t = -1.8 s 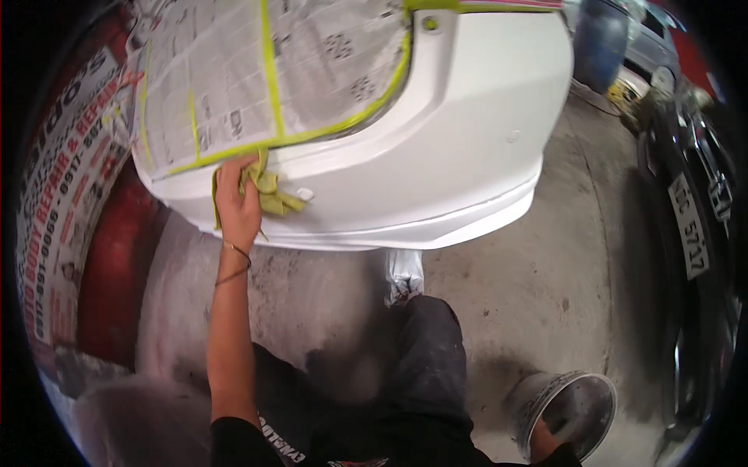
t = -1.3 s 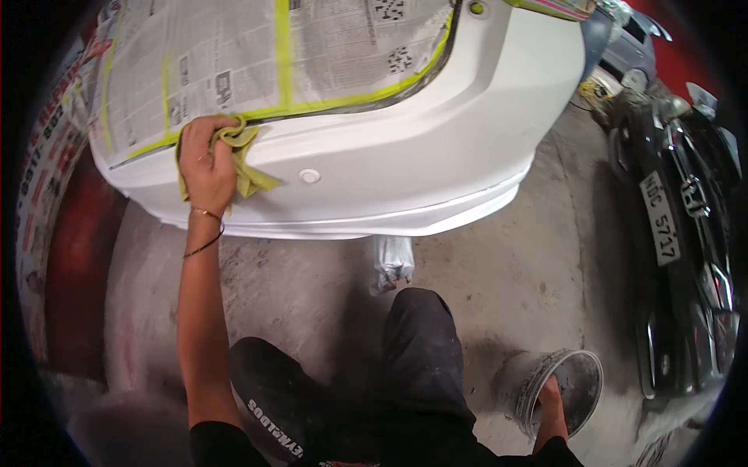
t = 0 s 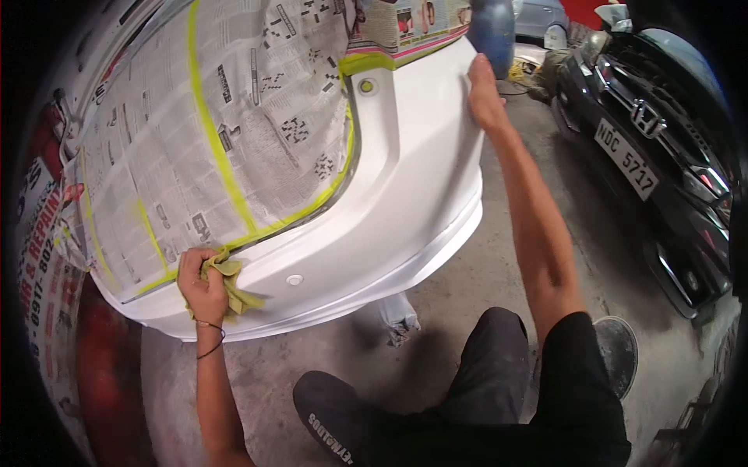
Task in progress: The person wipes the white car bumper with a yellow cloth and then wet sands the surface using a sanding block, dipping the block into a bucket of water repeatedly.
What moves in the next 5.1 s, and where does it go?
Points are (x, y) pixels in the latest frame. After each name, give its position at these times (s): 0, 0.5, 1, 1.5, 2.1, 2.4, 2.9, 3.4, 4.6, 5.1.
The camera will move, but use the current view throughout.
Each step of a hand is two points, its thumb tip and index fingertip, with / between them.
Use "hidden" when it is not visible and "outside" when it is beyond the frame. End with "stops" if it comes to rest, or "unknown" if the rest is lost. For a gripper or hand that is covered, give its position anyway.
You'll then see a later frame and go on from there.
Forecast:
yellow cloth: (228, 286) (226, 285) (226, 288) (229, 284) (230, 286) (220, 292) (216, 291) (210, 295) (228, 286) (176, 299)
dark sanding block: (472, 72) (460, 60) (425, 81) (419, 88) (432, 74) (398, 126) (392, 164) (437, 187) (348, 245) (349, 236)
left hand: (212, 265)/(213, 257) (208, 266)/(209, 260) (207, 267)/(208, 261) (210, 266)/(211, 259) (209, 264)/(210, 258) (203, 273)/(203, 268) (200, 270)/(201, 265) (194, 274)/(196, 268) (210, 273)/(213, 259) (157, 280)/(159, 274)
right hand: (457, 73)/(467, 57) (444, 66)/(457, 47) (383, 88)/(439, 51) (382, 90)/(432, 60) (389, 76)/(437, 55) (354, 162)/(393, 104) (330, 199)/(395, 141) (417, 191)/(447, 172) (324, 260)/(365, 224) (349, 260)/(327, 226)

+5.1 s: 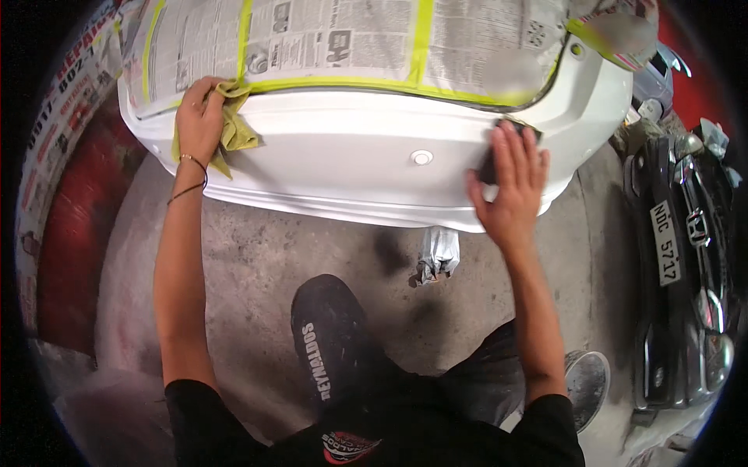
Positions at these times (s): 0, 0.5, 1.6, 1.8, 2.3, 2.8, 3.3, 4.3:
yellow cloth: (228, 123) (228, 124) (220, 129) (227, 121) (222, 124) (222, 124) (223, 123) (260, 125)
dark sanding block: (505, 152) (358, 152) (464, 150) (387, 144) (518, 155) (597, 115) (501, 162) (502, 191)
left hand: (217, 91)/(222, 86) (216, 87)/(216, 86) (207, 89)/(209, 87) (217, 81)/(217, 80) (206, 85)/(209, 81) (209, 83)/(211, 82) (207, 86)/(210, 82) (256, 75)/(254, 87)
right hand: (478, 173)/(499, 129) (362, 196)/(347, 133) (465, 176)/(455, 128) (381, 175)/(370, 124) (507, 183)/(505, 136) (612, 113)/(585, 84) (513, 183)/(489, 132) (475, 189)/(523, 186)

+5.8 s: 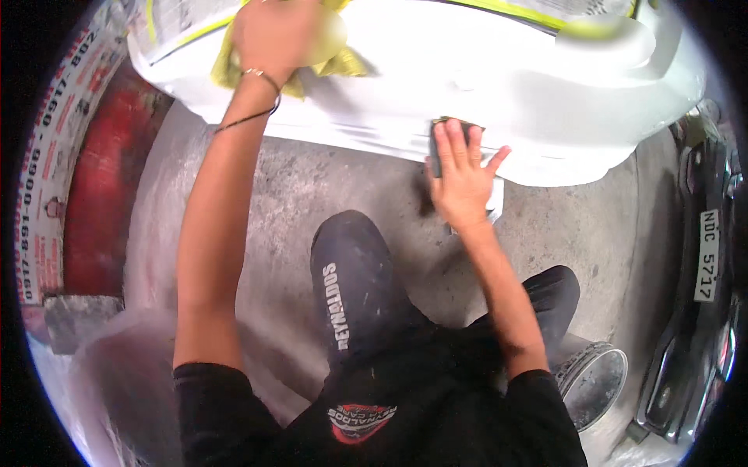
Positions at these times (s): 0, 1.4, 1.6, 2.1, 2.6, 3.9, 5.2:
yellow cloth: (316, 53) (552, 207) (516, 26) (488, 51) (474, 61) (456, 270) (448, 266)
dark sanding block: (452, 145) (264, 132) (363, 94) (236, 81) (177, 84) (529, 161) (525, 164)
left hand: outside (263, 132)/(241, 120) (395, 85)/(341, 89) (240, 70)/(228, 84) (183, 76)/(178, 81) (506, 175)/(536, 170) (502, 179)/(525, 171)
right hand: (433, 162)/(438, 123) (570, 202)/(565, 179) (534, 42)/(527, 16) (499, 52)/(505, 17) (479, 63)/(496, 19) (463, 273)/(469, 261) (457, 270)/(460, 255)

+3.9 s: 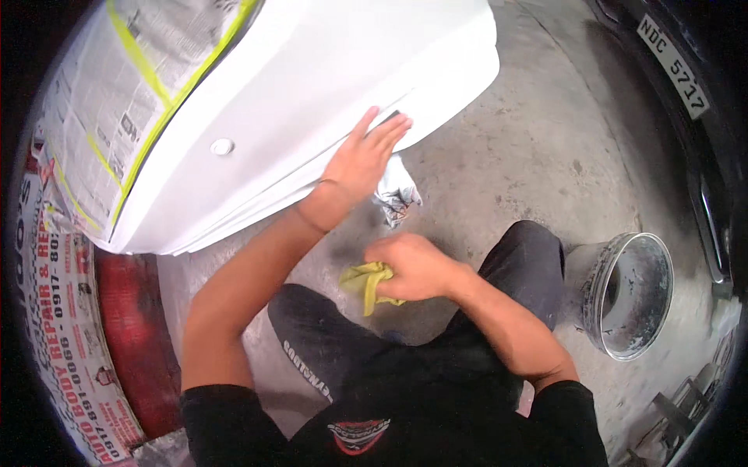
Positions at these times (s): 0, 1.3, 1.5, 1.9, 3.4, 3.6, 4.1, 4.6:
yellow cloth: (369, 284) (363, 283) (378, 271) (380, 268) (247, 312) (103, 223) (146, 167) (148, 177)
dark sanding block: (392, 121) (401, 125) (363, 140) (397, 127) (638, 225) (623, 280) (591, 243) (517, 177)
left hand: (379, 153)/(406, 123) (387, 157)/(408, 131) (356, 170)/(378, 142) (386, 158)/(405, 132) (195, 278)/(204, 244) (88, 198)/(72, 195) (121, 134)/(123, 126) (125, 127)/(123, 117)
right hand: (377, 284)/(382, 266) (374, 282)/(375, 264) (388, 272)/(390, 254) (388, 268)/(393, 252) (652, 225)/(649, 209) (623, 270)/(619, 271) (615, 276)/(607, 274) (542, 163)/(531, 157)

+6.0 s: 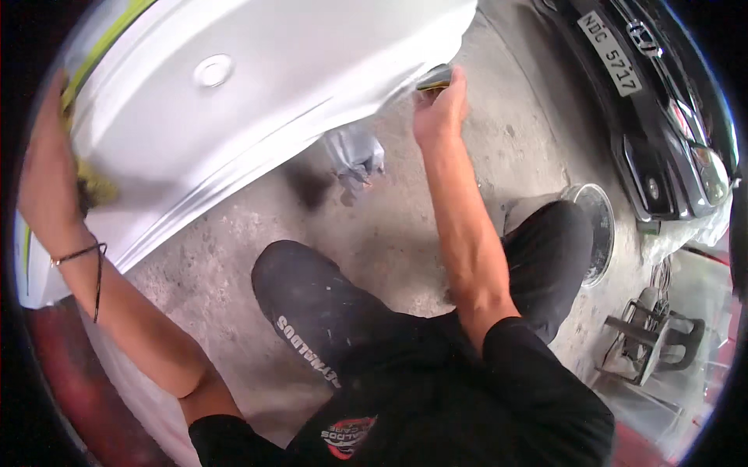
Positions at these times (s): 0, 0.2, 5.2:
dark sanding block: (434, 79) (417, 93) (449, 44)
right hand: (457, 68)/(431, 71) (411, 100)/(426, 83) (451, 38)/(446, 23)

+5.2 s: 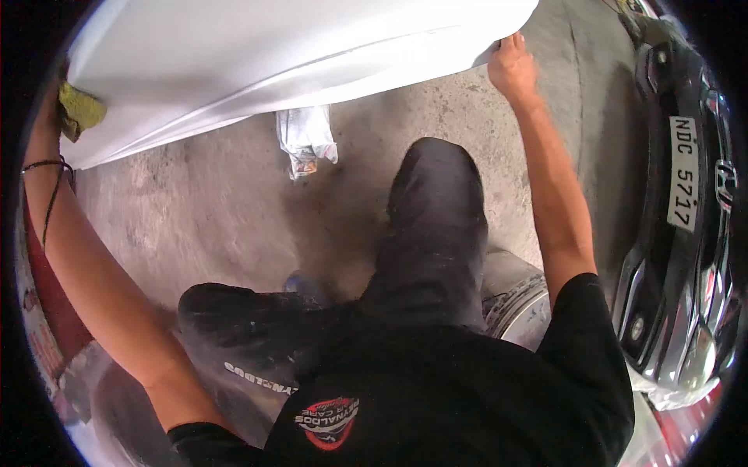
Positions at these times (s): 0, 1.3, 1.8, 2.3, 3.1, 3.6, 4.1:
yellow cloth: hidden hidden hidden (79, 91) (71, 106) (70, 118) (86, 90)
dark sanding block: (491, 51) (254, 115) (349, 129) (360, 87) (421, 29) outside outside
right hand: (497, 45)/(499, 26) (233, 128)/(286, 92) (383, 142)/(372, 114) (345, 80)/(387, 76) (394, 45)/(454, 20) outside outside

